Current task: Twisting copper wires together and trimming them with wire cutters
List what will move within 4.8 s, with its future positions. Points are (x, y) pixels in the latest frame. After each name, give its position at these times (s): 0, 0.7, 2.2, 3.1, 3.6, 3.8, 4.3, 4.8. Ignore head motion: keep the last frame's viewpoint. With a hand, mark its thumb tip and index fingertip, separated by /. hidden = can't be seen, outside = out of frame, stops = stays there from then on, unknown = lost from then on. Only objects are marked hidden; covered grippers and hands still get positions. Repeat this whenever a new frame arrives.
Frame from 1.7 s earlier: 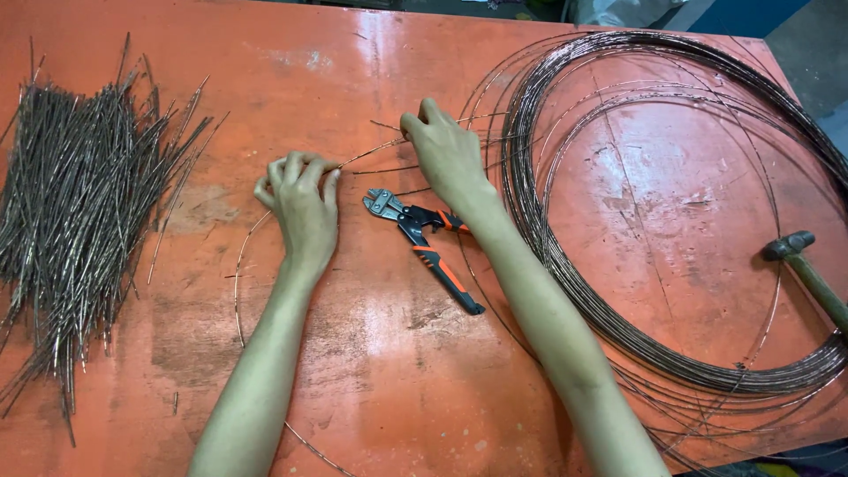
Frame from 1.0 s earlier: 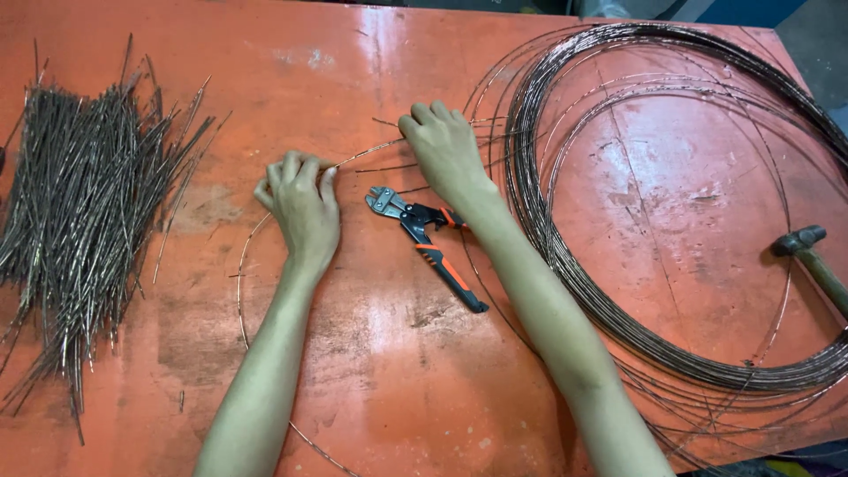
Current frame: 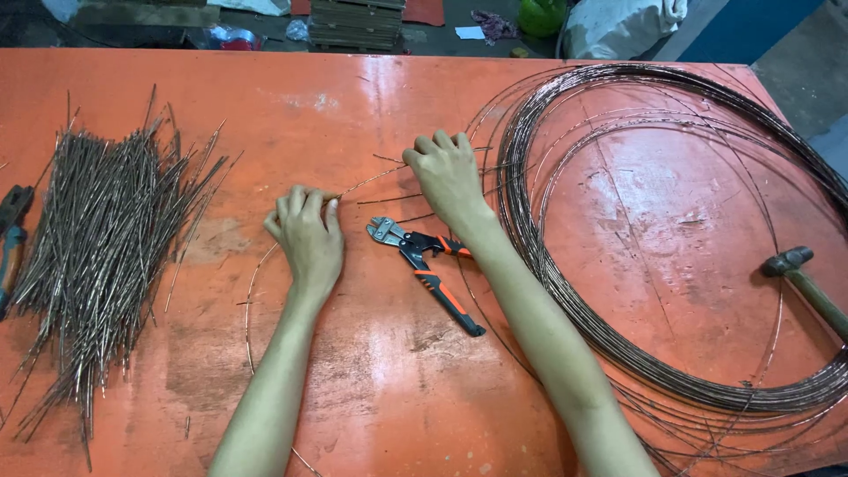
left hand: (334, 206)/(334, 204) (338, 208)/(333, 202) (339, 208)/(336, 204) (336, 207)/(331, 193) (314, 220)/(291, 198) (302, 215)/(303, 214) (314, 209)/(312, 205) (323, 209)/(319, 207)
right hand: (412, 158)/(410, 162) (410, 157)/(408, 161) (406, 170)/(408, 168) (385, 178)/(391, 179) (399, 177)/(406, 179) (409, 186)/(419, 189) (421, 193)/(425, 195) (426, 189)/(421, 188)

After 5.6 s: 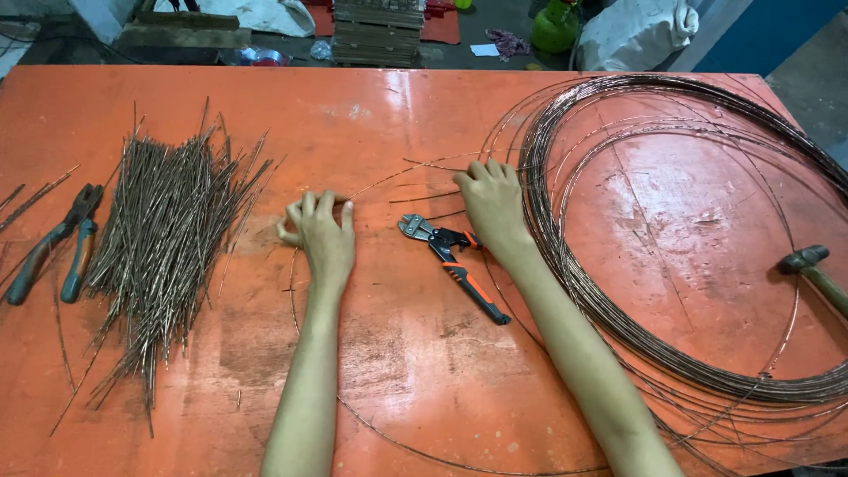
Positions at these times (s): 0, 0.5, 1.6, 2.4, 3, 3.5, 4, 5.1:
orange and black wire cutters: (444, 249) (444, 249) (430, 234) stops
right hand: (465, 182)/(458, 181) (443, 294)/(478, 233) (424, 252)/(422, 249) (420, 255)/(418, 250) (426, 256)/(426, 247) (423, 254)/(422, 247) (421, 252)/(420, 250) (417, 282)/(414, 253)

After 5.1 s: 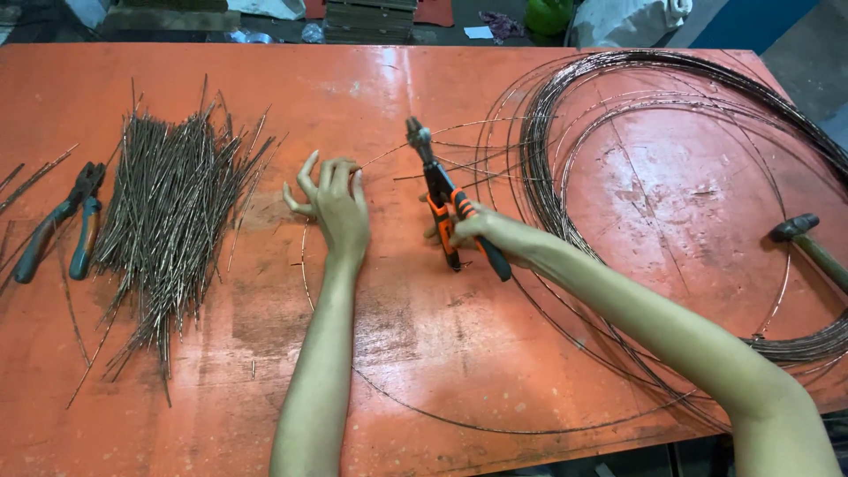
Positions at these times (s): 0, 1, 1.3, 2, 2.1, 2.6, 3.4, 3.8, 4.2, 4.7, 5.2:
right hand: (433, 242)/(427, 217) (438, 237)/(439, 237) (437, 230)/(437, 232) (441, 229)/(441, 228) (440, 230)/(442, 229) (442, 236)/(448, 240) (448, 241)/(454, 245) (450, 242)/(452, 244) (453, 237)/(455, 237) (447, 238)/(449, 243) (450, 235)/(466, 243)

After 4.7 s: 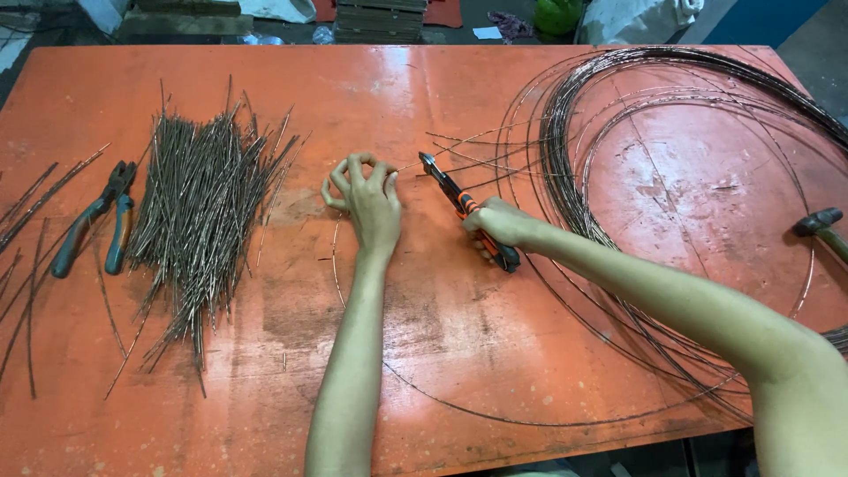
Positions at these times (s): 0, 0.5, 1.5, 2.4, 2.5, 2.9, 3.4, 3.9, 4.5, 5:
orange and black wire cutters: (462, 204) (474, 203) (473, 202) (468, 203) (468, 203) (462, 198) (465, 197) (475, 177) (483, 176) (471, 199)
right hand: (468, 234)/(470, 239) (472, 231)/(488, 240) (473, 235)/(475, 242) (466, 235)/(470, 240) (465, 235)/(468, 239) (462, 216)/(458, 231) (459, 222)/(460, 229) (487, 201)/(507, 190) (499, 202)/(517, 176) (470, 234)/(498, 185)

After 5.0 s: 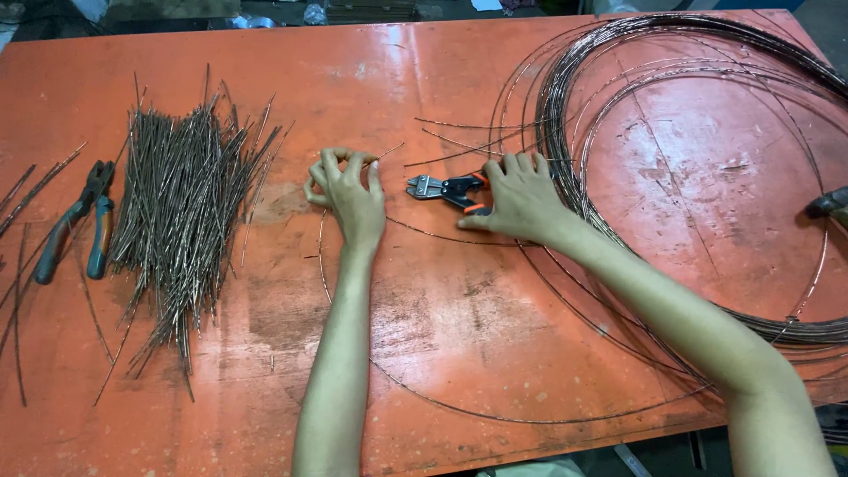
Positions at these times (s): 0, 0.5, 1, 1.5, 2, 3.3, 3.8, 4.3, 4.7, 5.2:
orange and black wire cutters: (458, 191) (486, 203) stops
long copper wire strand: (319, 244) (321, 244) (323, 243) (327, 247) (313, 259) (407, 330) (420, 323) (439, 275) (453, 287) (439, 278)
left hand: (376, 167)/(373, 167) (378, 165)/(375, 166) (381, 167)/(379, 168) (379, 166)/(381, 163) (347, 155)/(349, 149) (341, 172)/(308, 143) (396, 219)/(388, 199) (442, 233)/(446, 222) (459, 243)/(436, 258) (406, 206)/(385, 223)
right hand: (460, 226)/(489, 174) (433, 185)/(433, 163) (400, 160)/(412, 147) (408, 161)/(409, 133) (452, 325)/(457, 306) (424, 351)/(419, 355) (440, 342)/(431, 339) (449, 288)/(434, 287) (457, 305)/(455, 307) (518, 347)/(509, 350)

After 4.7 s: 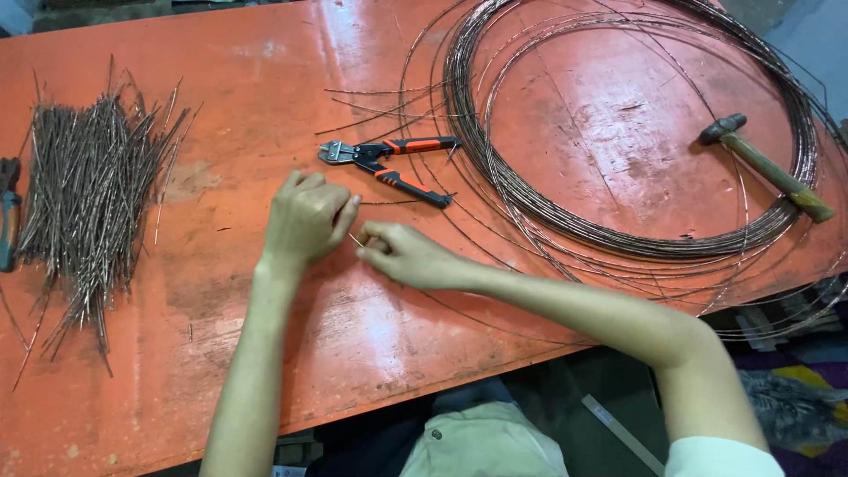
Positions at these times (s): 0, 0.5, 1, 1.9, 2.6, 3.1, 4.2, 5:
long copper wire strand: (355, 240) (336, 231) (394, 242) (345, 257) (317, 271) (275, 279) (210, 244) (259, 239)
left hand: (356, 197)/(338, 214) (298, 166)/(281, 185) (396, 201)/(372, 212) (338, 219)/(311, 230) (301, 217)/(280, 234) (279, 216)/(259, 227) (214, 254)/(231, 277) (264, 248)/(267, 264)
right hand: (360, 256)/(361, 259) (417, 286)/(413, 292) (405, 269)/(402, 280) (359, 277)/(352, 284) (335, 288)/(323, 296) (286, 297)/(272, 302) (303, 205)/(291, 183) (323, 144)/(341, 139)

